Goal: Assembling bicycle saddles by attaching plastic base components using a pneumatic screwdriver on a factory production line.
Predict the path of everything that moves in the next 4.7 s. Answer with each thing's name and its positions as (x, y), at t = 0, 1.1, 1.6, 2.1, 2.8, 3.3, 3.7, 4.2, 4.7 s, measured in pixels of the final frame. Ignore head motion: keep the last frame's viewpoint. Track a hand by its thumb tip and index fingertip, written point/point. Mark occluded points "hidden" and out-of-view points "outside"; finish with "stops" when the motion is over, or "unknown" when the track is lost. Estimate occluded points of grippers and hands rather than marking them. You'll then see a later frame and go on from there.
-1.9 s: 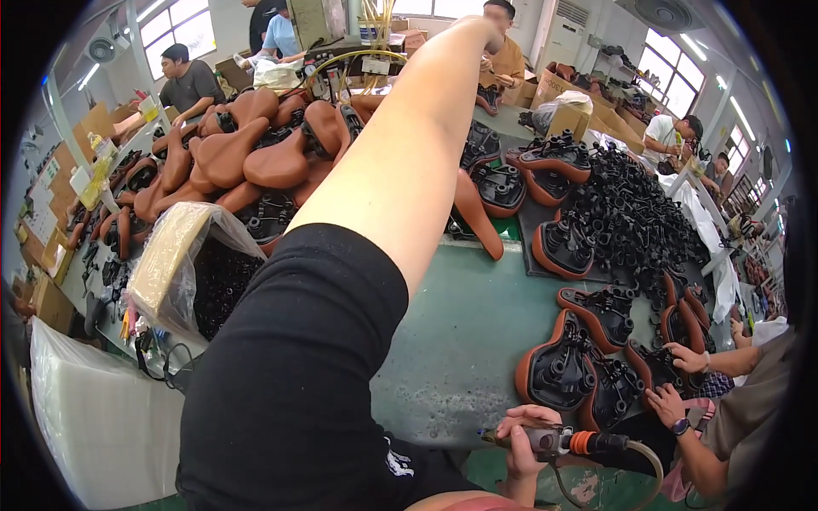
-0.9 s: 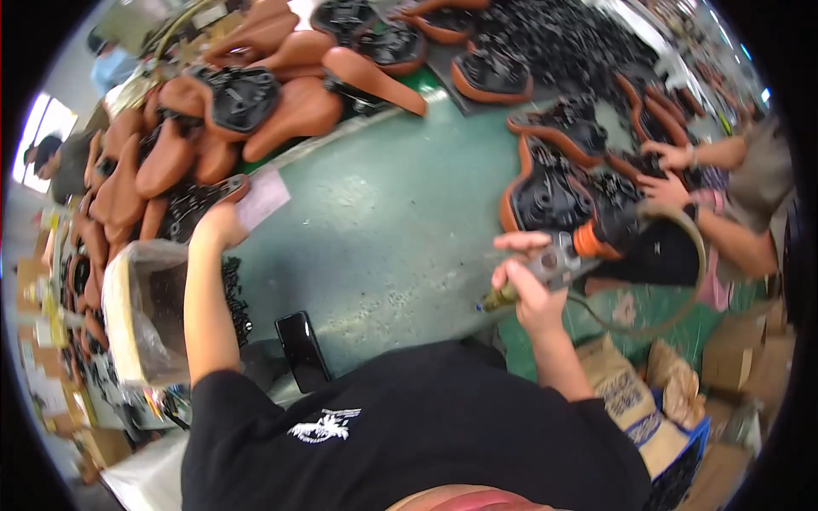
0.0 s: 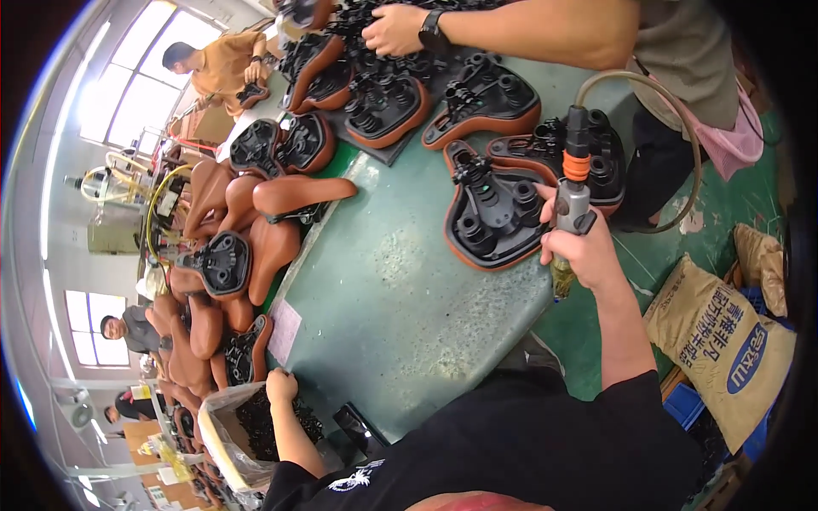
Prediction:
pneumatic screwdriver with orange collar: (573, 208) (571, 190) (502, 318) (453, 285) (471, 325) (437, 410) (439, 413) (384, 441) (309, 404)
brown saddle with black base: (492, 215) (492, 215) (413, 284) (383, 313) (397, 336) (377, 353) (377, 353) (377, 353) (400, 346)
left hand: (288, 375)/(283, 376) (304, 199)/(295, 192) (306, 402)/(294, 396) (295, 392)/(294, 391) (296, 366)/(299, 362) (369, 407)/(372, 394) (392, 400)/(385, 386) (350, 382)/(325, 366) (382, 351)/(352, 340)
right hand: (548, 237)/(545, 218) (559, 225)/(552, 209) (504, 365)/(493, 344) (450, 322)/(439, 307) (479, 362)/(465, 349) (388, 439)/(366, 423) (388, 432)/(367, 422) (390, 445)/(361, 414) (331, 401)/(283, 379)

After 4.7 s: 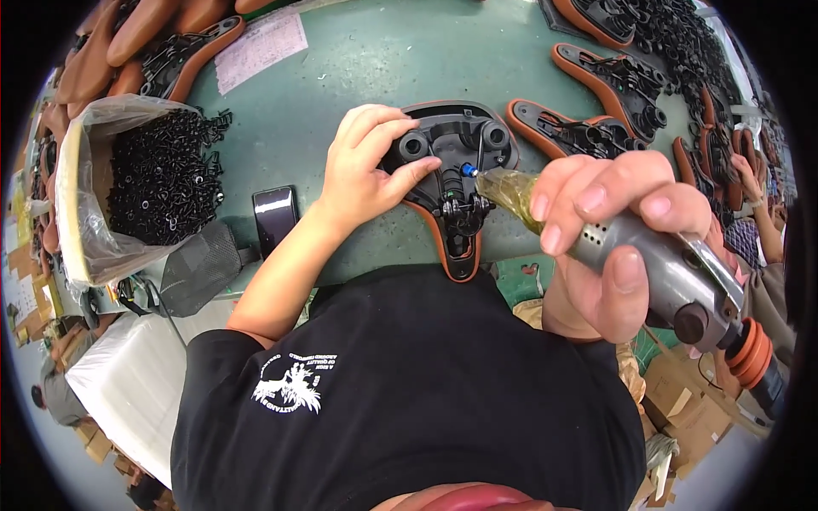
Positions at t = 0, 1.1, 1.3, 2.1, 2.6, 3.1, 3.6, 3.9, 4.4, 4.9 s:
pneumatic screwdriver with orange collar: (658, 275) (650, 251) (654, 255) (596, 198) (437, 164) outside hidden outside (567, 174) (559, 172)
brown saddle with black base: (450, 172) (450, 171) (452, 167) (449, 168) (442, 207) (451, 170) (450, 173) (458, 171) (451, 168) (451, 168)
left hand: (426, 160)/(413, 121) (411, 163)/(414, 125) (410, 157)/(411, 118) (430, 152)/(414, 127) (419, 154)/(411, 132) (419, 145)/(406, 125) (409, 150)/(399, 131) (413, 150)/(405, 129) (215, 140)/(201, 134) (218, 123)/(209, 126)
right hand: (624, 268)/(667, 201) (563, 210)/(612, 183) (565, 211)/(617, 183) (510, 176)/(529, 104) (375, 162)/(378, 154) unknown

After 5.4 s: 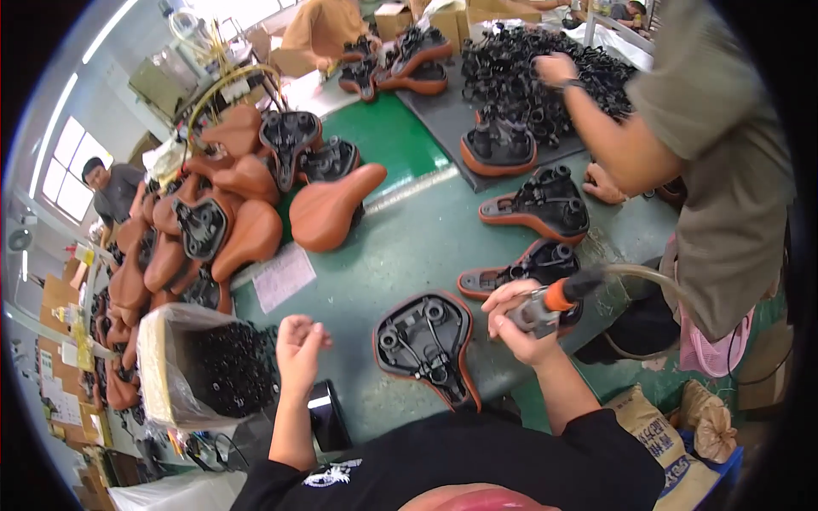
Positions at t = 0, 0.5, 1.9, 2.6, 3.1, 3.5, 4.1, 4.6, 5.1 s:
pneumatic screwdriver with orange collar: (537, 313) (520, 394) (487, 318) (444, 301) (550, 334) (560, 309) (530, 293) (460, 333) (519, 339)
brown saddle with black base: (427, 345) (427, 345) (429, 348) (435, 355) (333, 152) (361, 113) stops
brown saddle with black base: (530, 272) (530, 272) (530, 272) (530, 272) (530, 272) (530, 272) (530, 272) (428, 307) (415, 335)
brown saddle with black base: (332, 208) (332, 208) (332, 208) (332, 208) (332, 208) (337, 181) (332, 161) stops
left hand: (315, 327)/(314, 326) (409, 384)/(421, 374) (427, 329)/(431, 305) (432, 329)/(441, 303) (306, 158)/(285, 153) (333, 201)/(305, 179) (315, 220)/(316, 208) (274, 352)/(266, 344) (293, 335)/(293, 332)
right hand: (494, 319)/(499, 298) (490, 423)/(504, 390) (447, 321)/(452, 295) (408, 310)/(406, 288) (496, 333)/(509, 308) (526, 321)/(531, 309) (498, 306)/(504, 296) (464, 364)/(454, 355) (484, 343)/(487, 328)

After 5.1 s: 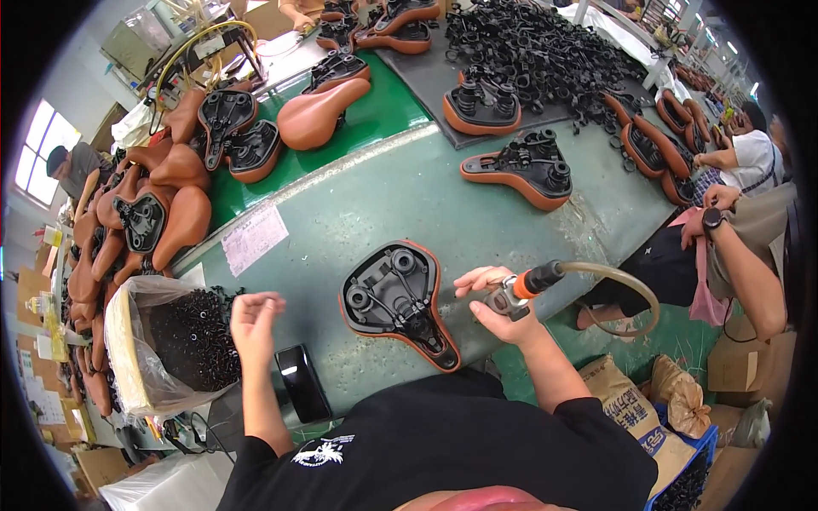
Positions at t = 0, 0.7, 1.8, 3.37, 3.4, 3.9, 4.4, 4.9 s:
pneumatic screwdriver with orange collar: (506, 299) (463, 345) (387, 296) (476, 311) (488, 317) (573, 391) (537, 336) (458, 271)
left hand: (266, 300)/(266, 297) (383, 347)/(393, 333) (371, 293)/(360, 282) (250, 307)/(244, 302) (250, 305)/(244, 301) (390, 337)/(402, 327) (407, 320)/(411, 277) (402, 286)/(406, 260)
right hand: (469, 303)/(474, 287) (452, 367)/(444, 327) (362, 302)/(352, 275) (424, 323)/(422, 300) (430, 325)/(429, 302) (510, 406)/(536, 378) (497, 345)/(515, 315) (412, 270)/(408, 249)

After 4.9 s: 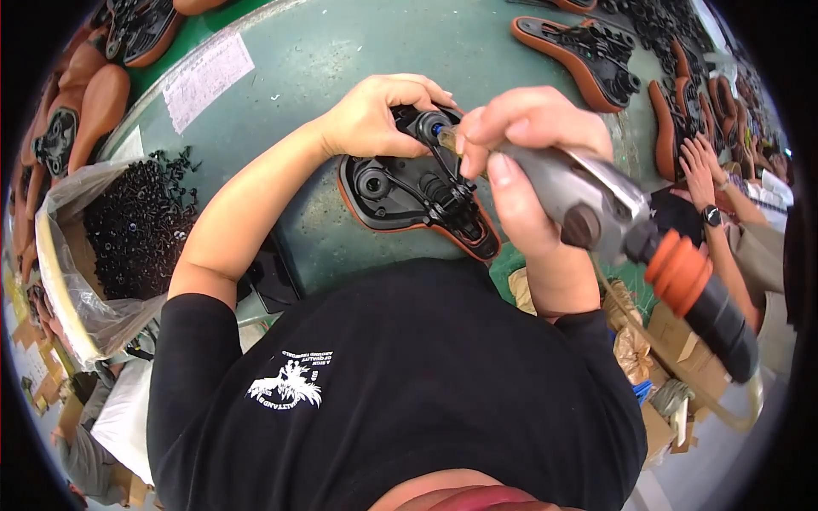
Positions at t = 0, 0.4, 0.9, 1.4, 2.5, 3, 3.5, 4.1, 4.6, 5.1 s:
pneumatic screwdriver with orange collar: (582, 198) (554, 180) (631, 230) (581, 85) (630, 226) (618, 338) (666, 354) (581, 190) (482, 173) (446, 126)
brown saddle with black base: (412, 185) (415, 187) (407, 172) outside stops
brown saddle with black base: (582, 57) (582, 57) (582, 57) (582, 57) (582, 57) (582, 57) (582, 57) (427, 151) (438, 151) (429, 154)
left hand: (419, 151)/(431, 118) (421, 148)/(425, 120) (400, 135)/(410, 100) (234, 85)/(221, 82) (245, 149)/(247, 140) (367, 234)/(376, 219) (385, 171)/(336, 89) (405, 131)/(387, 101) (405, 134)/(394, 97) (410, 125)/(391, 95)
right hand: (491, 157)/(513, 130) (464, 150)/(481, 134) (538, 186)/(578, 156) (556, 70)/(564, 67) (560, 237)/(582, 202) (493, 325)/(558, 325) (612, 338)/(666, 304) (469, 149)/(500, 93) (391, 150)/(402, 117) (364, 131)/(366, 103)

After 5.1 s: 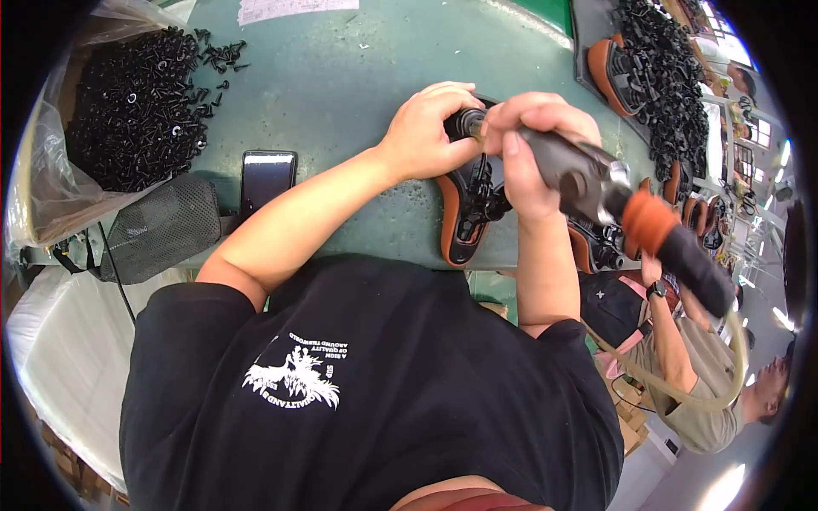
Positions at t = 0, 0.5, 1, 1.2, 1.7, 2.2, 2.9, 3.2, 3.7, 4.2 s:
pneumatic screwdriver with orange collar: (575, 172) (625, 267) (658, 320) (655, 313) (662, 354) (660, 351) (634, 262) (624, 211) (652, 324) (591, 272)
brown saddle with black base: (476, 172) (475, 193) (530, 196) (530, 196) (530, 196) (530, 196) (476, 195) (473, 190) (458, 141) hidden
left hand: (483, 142)/(479, 110) (448, 187)/(446, 148) (226, 95)/(223, 92) (243, 85)/(237, 78) (478, 213)/(500, 211) (518, 212)/(511, 223) (488, 166)/(503, 144) (489, 168)/(500, 139) (470, 108)/(493, 82) (226, 69)/(212, 59)
right hand: (500, 134)/(529, 119) (575, 246)/(619, 214) (618, 291)/(652, 283) (613, 283)/(650, 281) (623, 342)/(660, 330) (621, 354)/(655, 344) (602, 218)/(633, 209) (577, 166)/(599, 165) (627, 292)/(658, 279) (568, 257)/(579, 251)

